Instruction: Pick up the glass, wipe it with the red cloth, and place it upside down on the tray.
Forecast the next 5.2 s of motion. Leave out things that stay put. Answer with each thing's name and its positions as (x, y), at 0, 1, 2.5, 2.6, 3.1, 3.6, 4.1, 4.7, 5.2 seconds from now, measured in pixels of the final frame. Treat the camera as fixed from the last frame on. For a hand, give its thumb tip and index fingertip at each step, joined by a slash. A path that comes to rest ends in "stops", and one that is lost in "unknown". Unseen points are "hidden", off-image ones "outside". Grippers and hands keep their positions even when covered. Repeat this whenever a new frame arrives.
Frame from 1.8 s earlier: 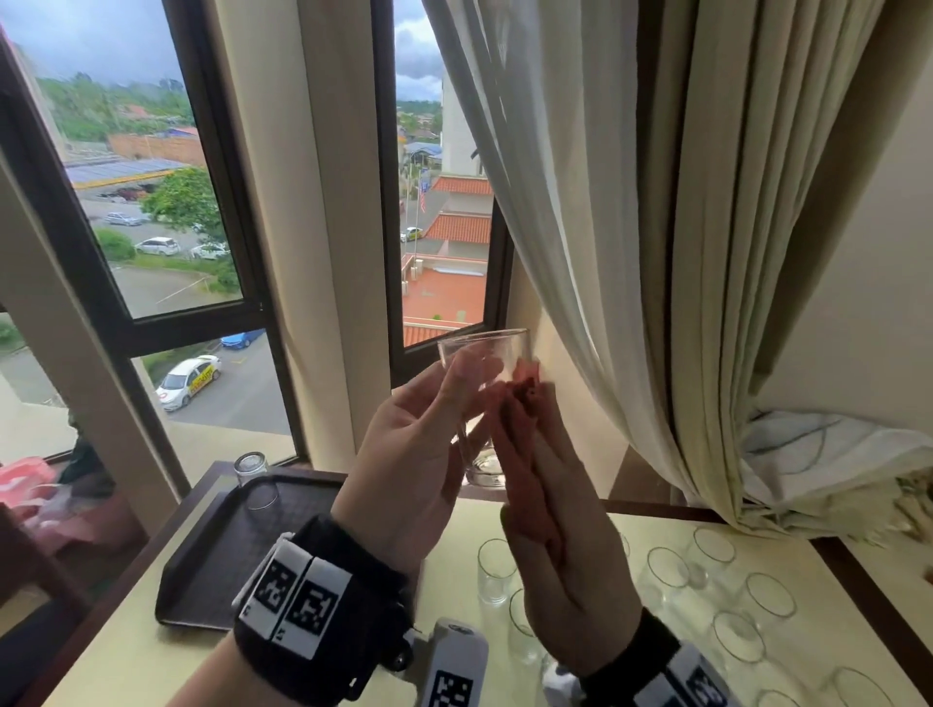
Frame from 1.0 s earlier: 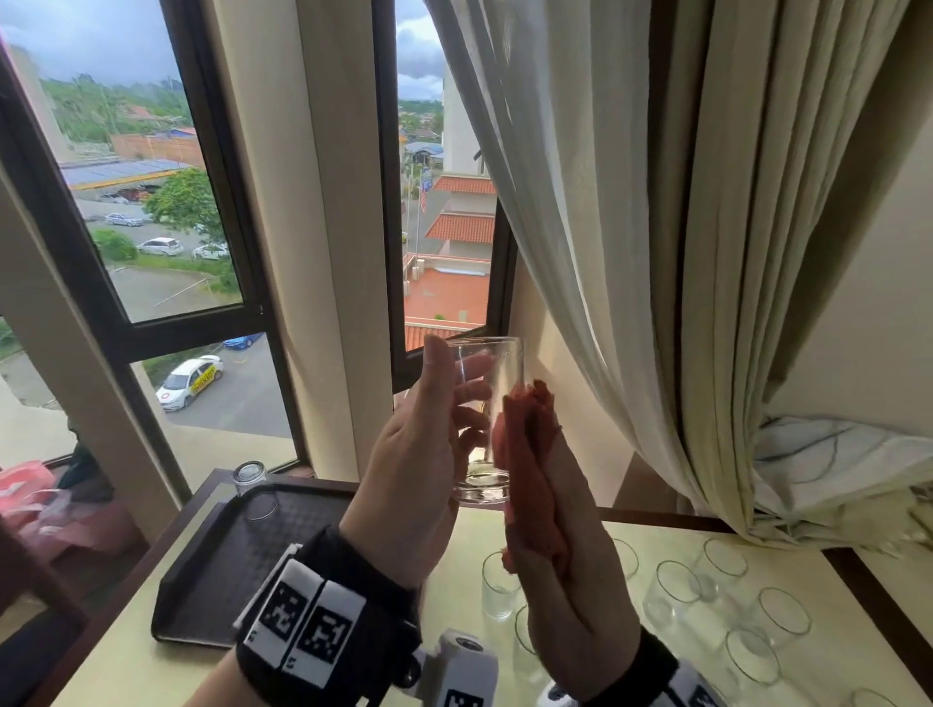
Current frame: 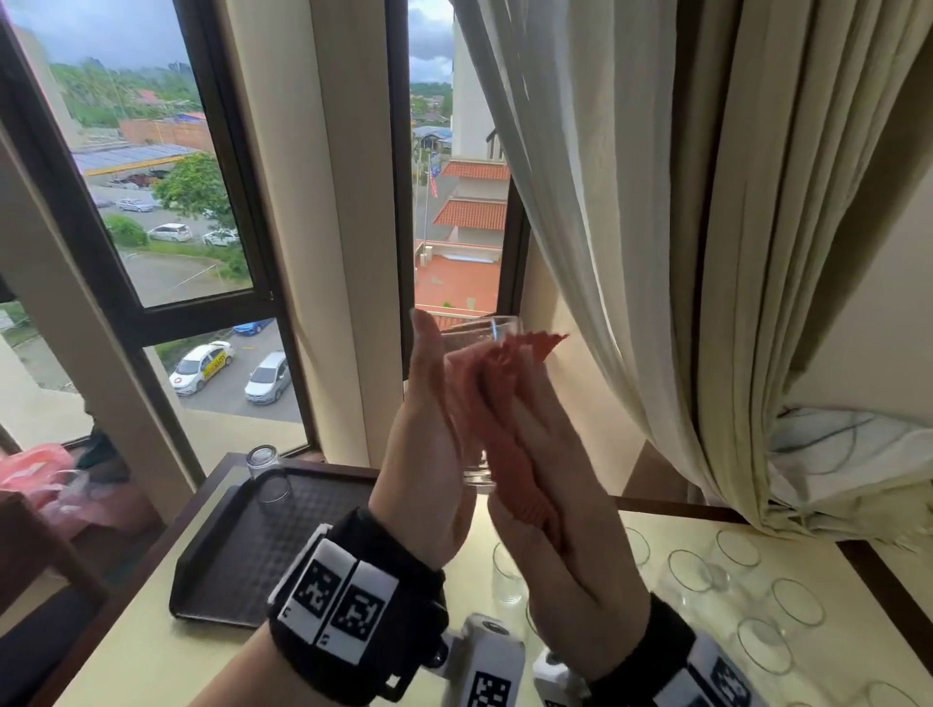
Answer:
clear drinking glass: (478, 394) (506, 400) (469, 384) (469, 387) (465, 376) (463, 377) (481, 401) (480, 395) (493, 409)
red cloth: (506, 426) (554, 386) (491, 456) (510, 456) (507, 446) (501, 428) (522, 386) (515, 404) (546, 387)
left hand: (423, 322)/(523, 354) (460, 322)/(542, 362) (424, 329)/(489, 350) (420, 331)/(490, 351) (408, 321)/(489, 341) (449, 319)/(508, 341) (431, 326)/(508, 353) (426, 324)/(513, 352) (437, 322)/(530, 365)
right hand: (492, 481)/(497, 378) (539, 413)/(556, 331) (486, 492)/(486, 406) (498, 493)/(503, 400) (500, 491)/(508, 394) (499, 478)/(499, 378) (503, 433)/(518, 338) (505, 459)/(504, 358) (521, 437)/(530, 340)

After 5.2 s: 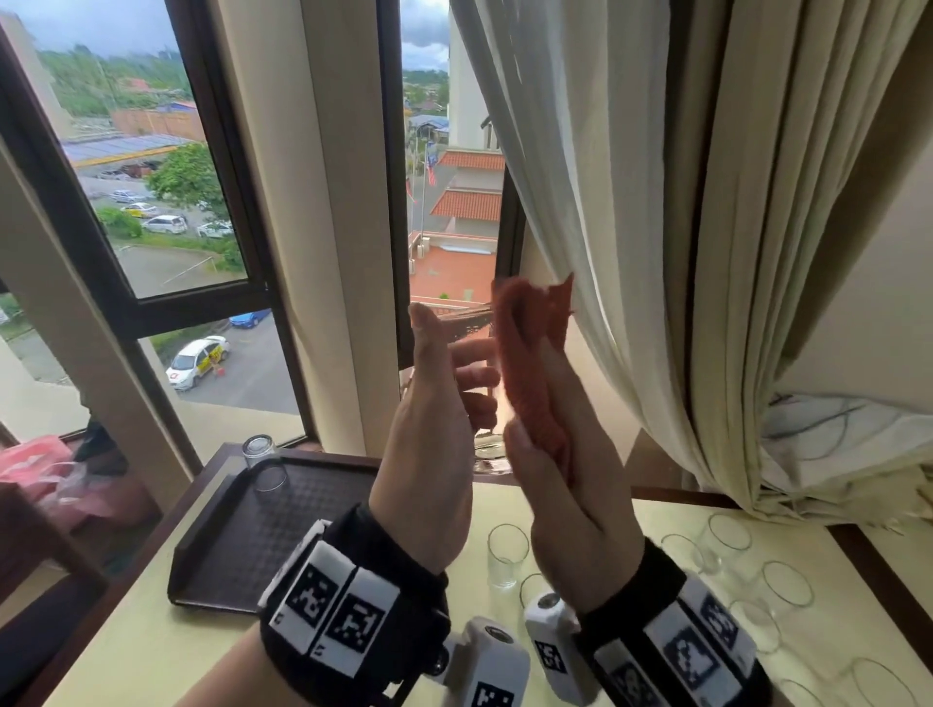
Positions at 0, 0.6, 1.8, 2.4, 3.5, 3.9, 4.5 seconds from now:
clear drinking glass: (481, 391) (501, 392) (477, 383) (484, 378) (478, 396) (481, 395) (479, 381)
red cloth: (532, 367) (560, 345) (525, 392) (511, 404) (532, 386) (534, 418) (531, 426)
left hand: (424, 302)/(519, 348) (473, 317)/(516, 349) (427, 299)/(511, 344) (446, 319)/(511, 346) (434, 314)/(523, 349) (490, 331)/(490, 346) (418, 324)/(503, 359)
right hand: (508, 417)/(517, 321) (533, 381)/(553, 293) (506, 451)/(512, 344) (503, 465)/(499, 354) (501, 438)/(521, 328) (533, 437)/(528, 361) (529, 453)/(534, 366)

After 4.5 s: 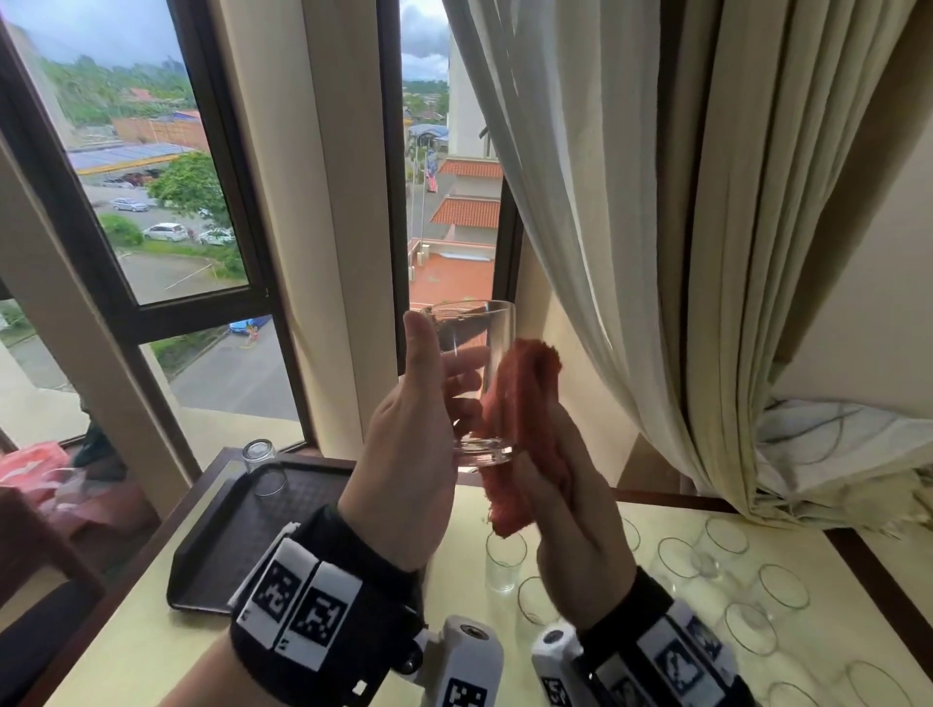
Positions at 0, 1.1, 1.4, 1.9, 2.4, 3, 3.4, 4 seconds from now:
clear drinking glass: (475, 382) (445, 383) (465, 387) (467, 389) (489, 393) (529, 380) (519, 399) (504, 470)
red cloth: (526, 426) (503, 438) (513, 357) (514, 353) (544, 369) (534, 487) (537, 469) (568, 449)
left hand: (416, 327)/(500, 361) (472, 334)/(482, 346) (432, 313)/(503, 339) (411, 328)/(483, 341) (433, 327)/(496, 341) (557, 405)/(524, 341) (557, 447)/(502, 320) (541, 532)/(502, 418)
right hand: (524, 451)/(529, 367) (499, 462)/(502, 366) (495, 407)/(500, 313) (494, 392)/(507, 296) (530, 397)/(536, 316) (572, 434)/(513, 408) (571, 423)/(511, 397) (609, 420)/(551, 406)

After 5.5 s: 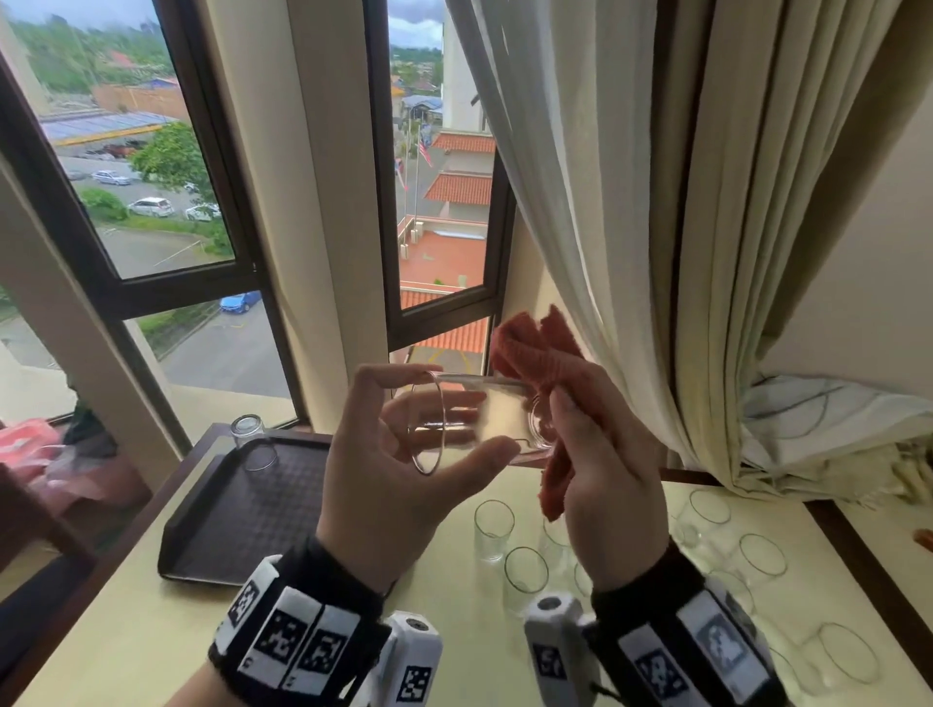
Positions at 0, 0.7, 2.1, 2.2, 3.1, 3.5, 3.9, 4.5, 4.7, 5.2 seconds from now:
clear drinking glass: (481, 423) (505, 422) (463, 374) (482, 381) (439, 363) (460, 387) (446, 387) (447, 425) (446, 426) (428, 414)
red cloth: (542, 394) (557, 460) (487, 414) (480, 395) (465, 435) (467, 408) (489, 433) (475, 466) (463, 462) (457, 476)
left hand: (514, 441)/(433, 377) (525, 443)/(452, 403) (462, 377)/(491, 389) (487, 403)/(496, 396) (433, 363)/(458, 384) (466, 398)/(469, 425) (457, 403)/(465, 394) (414, 357)/(443, 395) (438, 373)/(458, 403) (404, 373)/(431, 368)
right hand: (558, 391)/(532, 357) (578, 416)/(547, 416) (454, 476)/(443, 380) (445, 472)/(439, 365) (427, 495)/(406, 406) (452, 468)/(419, 384) (496, 397)/(464, 409) (453, 493)/(434, 439) (437, 503)/(411, 411) (458, 516)/(405, 424)

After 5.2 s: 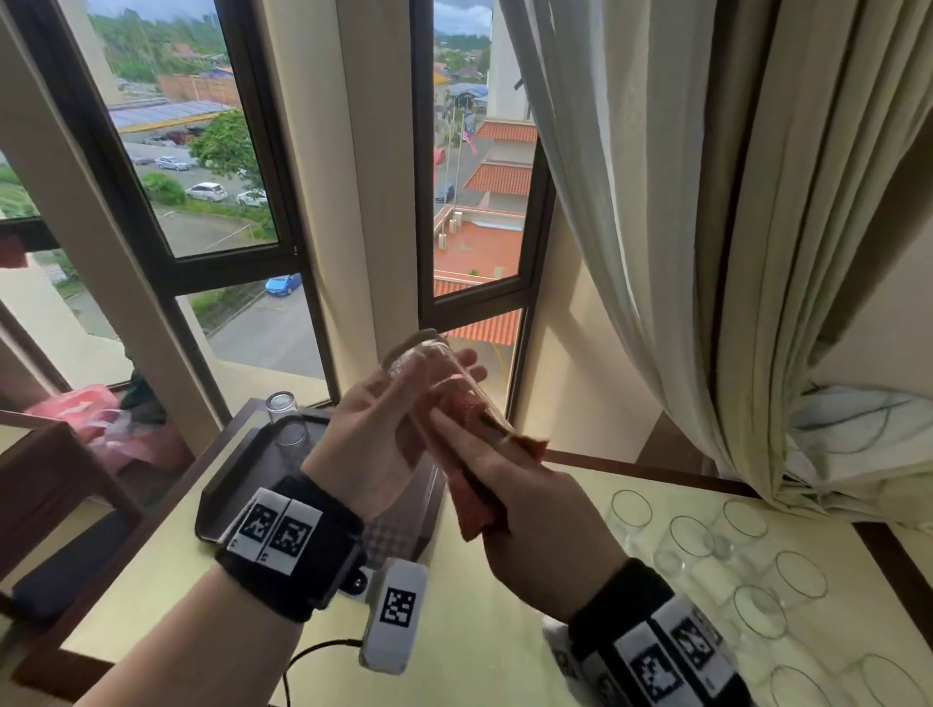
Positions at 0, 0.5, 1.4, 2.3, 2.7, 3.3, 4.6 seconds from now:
clear drinking glass: (449, 399) (453, 404) (256, 404) (256, 450) (266, 441) stops
red cloth: (475, 464) (501, 503) (368, 471) (368, 518) (386, 508) (425, 505) (650, 470)
clear drinking glass: (507, 519) (507, 519) (507, 519) (507, 519) (507, 519) (507, 519) (538, 457)
left hand: (427, 356)/(456, 354) (427, 352)/(464, 346) (251, 378)/(249, 368) (277, 447)/(254, 429) (283, 439)/(263, 420) (288, 434)/(233, 418) (525, 439)/(507, 420)
right hand: (474, 505)/(425, 408) (471, 558)/(439, 438) (359, 496)/(336, 465) (381, 540)/(357, 497) (390, 525)/(378, 484) (427, 511)/(424, 477) (684, 458)/(667, 437)

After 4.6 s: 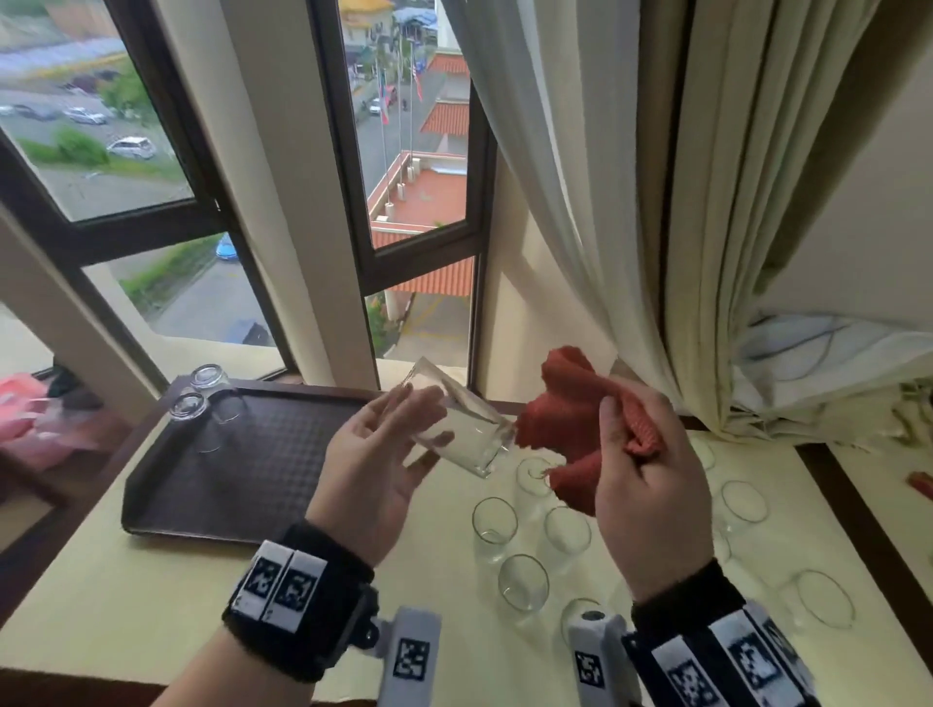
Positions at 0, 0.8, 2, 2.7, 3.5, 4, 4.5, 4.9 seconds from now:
red cloth: (577, 423) (442, 390) (387, 349) (367, 415) (384, 325) (399, 313) (386, 344) (357, 428)
clear drinking glass: (456, 418) (392, 408) (366, 386) (323, 339) (349, 339) (362, 329) (349, 342) (313, 336)
left hand: (433, 401)/(427, 379) (336, 319)/(428, 327) (304, 272)/(410, 310) (235, 243)/(356, 281) (299, 241)/(391, 305) (289, 226)/(403, 289) (285, 243)/(397, 300) (273, 232)/(362, 285)
right hand: (612, 407)/(596, 384) (427, 414)/(441, 295) (366, 414)/(371, 300) (364, 478)/(352, 375) (379, 343)/(377, 237) (397, 326)/(406, 225) (394, 337)/(395, 252) (376, 439)/(381, 346)

